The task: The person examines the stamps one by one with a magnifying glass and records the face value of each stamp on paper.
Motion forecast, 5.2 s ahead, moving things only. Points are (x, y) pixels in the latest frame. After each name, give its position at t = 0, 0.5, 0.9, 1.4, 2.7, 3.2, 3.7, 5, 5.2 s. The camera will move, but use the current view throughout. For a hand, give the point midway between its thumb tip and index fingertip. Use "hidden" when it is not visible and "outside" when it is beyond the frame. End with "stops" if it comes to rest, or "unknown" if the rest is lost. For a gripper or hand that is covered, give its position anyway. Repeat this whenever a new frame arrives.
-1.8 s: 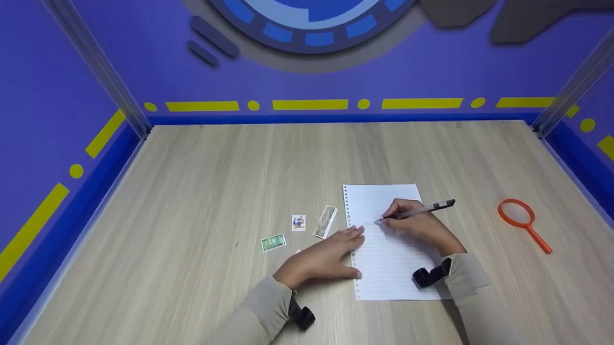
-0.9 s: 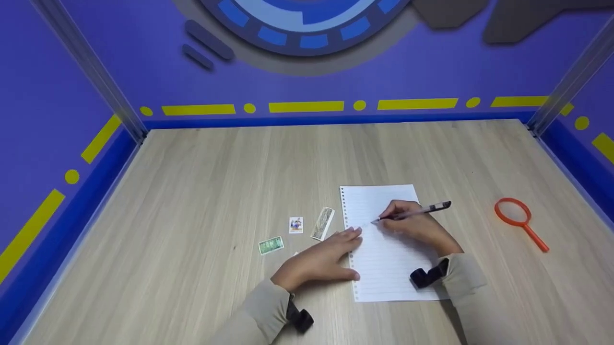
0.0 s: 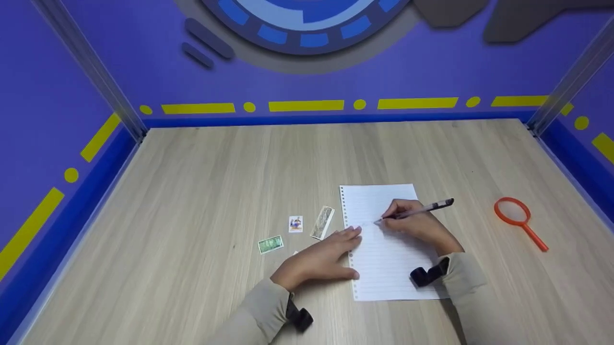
black and clear pen: (414, 212) (411, 213) (413, 212) (412, 213) (412, 212) (412, 212) (420, 209) (466, 204) (472, 204)
right hand: (386, 225) (383, 226) (386, 226) (385, 225) (383, 225) (384, 225) (391, 219) (431, 208) (436, 207)

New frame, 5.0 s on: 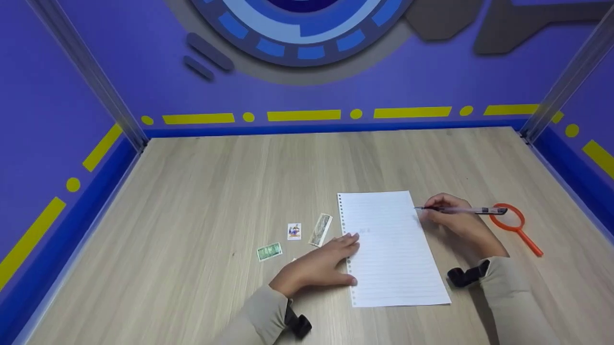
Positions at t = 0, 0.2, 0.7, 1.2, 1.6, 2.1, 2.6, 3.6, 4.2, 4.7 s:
black and clear pen: (461, 210) (467, 210) (474, 211) (477, 212) (476, 213) (476, 215) (475, 218) (471, 223) (465, 234) (456, 239)
right hand: (427, 214) (432, 213) (441, 214) (446, 214) (447, 215) (446, 218) (447, 219) (447, 220) stops

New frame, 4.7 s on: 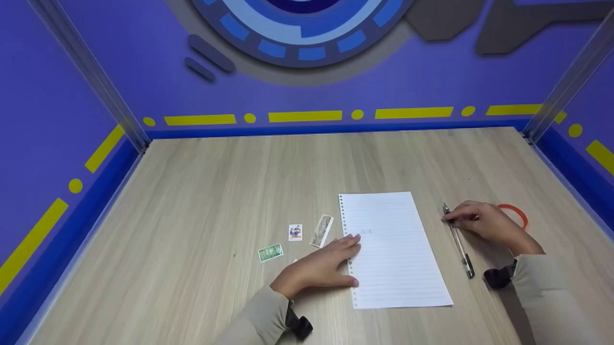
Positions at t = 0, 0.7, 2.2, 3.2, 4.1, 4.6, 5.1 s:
right hand: (451, 225) (453, 223) (455, 219) (487, 204) (517, 217) (526, 227) (523, 231)

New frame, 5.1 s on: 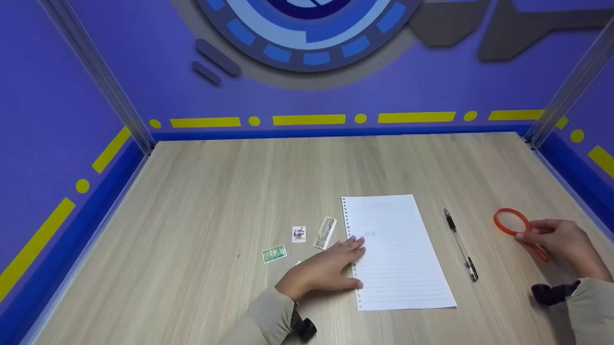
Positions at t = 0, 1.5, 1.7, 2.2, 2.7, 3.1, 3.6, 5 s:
orange magnifying glass: (520, 232) (516, 229) (517, 229) (516, 228) (516, 228) (515, 228) (515, 229) (485, 208)
left hand: (366, 268) (368, 260) (361, 253) (330, 250) (313, 268) (306, 277) stops
right hand: (525, 236) (520, 239) (520, 239) (519, 238) (520, 238) (519, 237) (521, 237) (490, 215)

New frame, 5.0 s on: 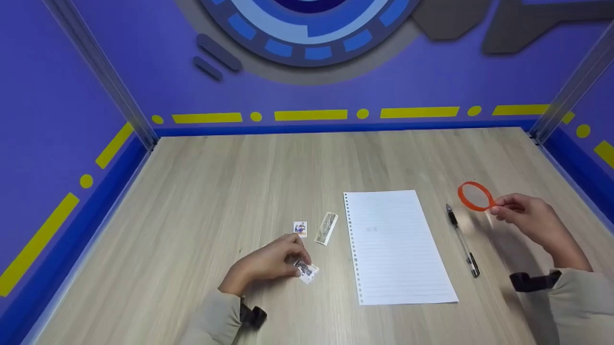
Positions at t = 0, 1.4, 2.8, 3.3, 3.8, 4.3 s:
orange magnifying glass: (486, 203) (357, 245) (327, 282) (327, 282) (338, 265) (355, 241)
right hand: (492, 211) (368, 248) (338, 282) (338, 282) (348, 267) (367, 246)

